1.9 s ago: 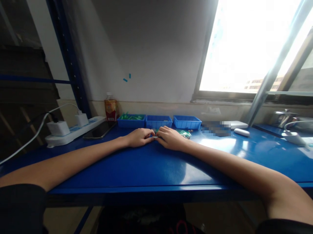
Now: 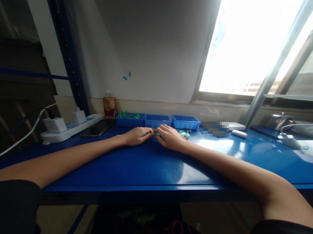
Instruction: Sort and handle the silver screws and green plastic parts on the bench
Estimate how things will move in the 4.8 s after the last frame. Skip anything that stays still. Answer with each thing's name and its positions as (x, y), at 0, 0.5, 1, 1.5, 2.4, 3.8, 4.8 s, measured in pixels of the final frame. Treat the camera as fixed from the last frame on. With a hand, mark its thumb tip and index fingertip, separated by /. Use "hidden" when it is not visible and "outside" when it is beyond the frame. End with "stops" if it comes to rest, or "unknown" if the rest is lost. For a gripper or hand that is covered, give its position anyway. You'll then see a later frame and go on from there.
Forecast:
silver screw with green plastic part: (155, 135) (155, 135) (155, 134) (156, 134) (167, 120) hidden hidden
left hand: (153, 136)/(152, 138) (153, 138)/(152, 137) (153, 137)/(153, 137) (153, 137)/(153, 137) (151, 137)/(155, 136) (148, 133)/(151, 129) (155, 137)/(153, 141)
right hand: (156, 137)/(156, 135) (155, 136)/(157, 136) (156, 136)/(156, 135) (155, 137)/(156, 134) (167, 121)/(169, 120) (159, 134)/(161, 133) (155, 143)/(156, 140)

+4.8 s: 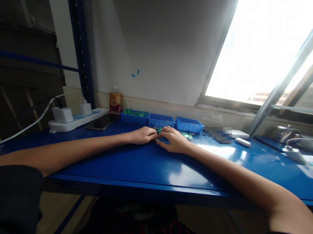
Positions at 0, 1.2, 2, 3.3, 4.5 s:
right hand: (158, 142)/(159, 139) (160, 139)/(161, 136) (160, 139)/(161, 137) (161, 136)/(159, 134) (160, 135)/(161, 136)

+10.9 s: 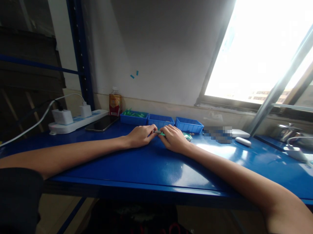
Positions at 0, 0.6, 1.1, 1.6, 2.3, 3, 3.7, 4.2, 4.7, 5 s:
silver screw: (158, 133) (158, 135) (159, 134) (158, 134) (157, 135) (158, 132) (157, 132) (154, 115) hidden hidden
left hand: (158, 134)/(156, 133) (158, 135)/(158, 135) (158, 134)/(157, 136) (156, 138)/(155, 136) (156, 138)/(155, 137) (157, 133)/(154, 137) (156, 134)/(156, 133) (156, 118)/(153, 116) (149, 129)/(153, 126) (149, 130)/(151, 130)

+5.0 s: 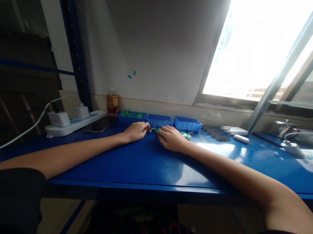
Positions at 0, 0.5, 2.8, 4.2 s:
left hand: (148, 130)/(150, 129) (157, 134)/(159, 130) (123, 166)/(125, 159) (155, 133)/(155, 134)
right hand: (159, 138)/(158, 137) (159, 136)/(161, 135) (160, 136)/(152, 131) (162, 137)/(157, 135)

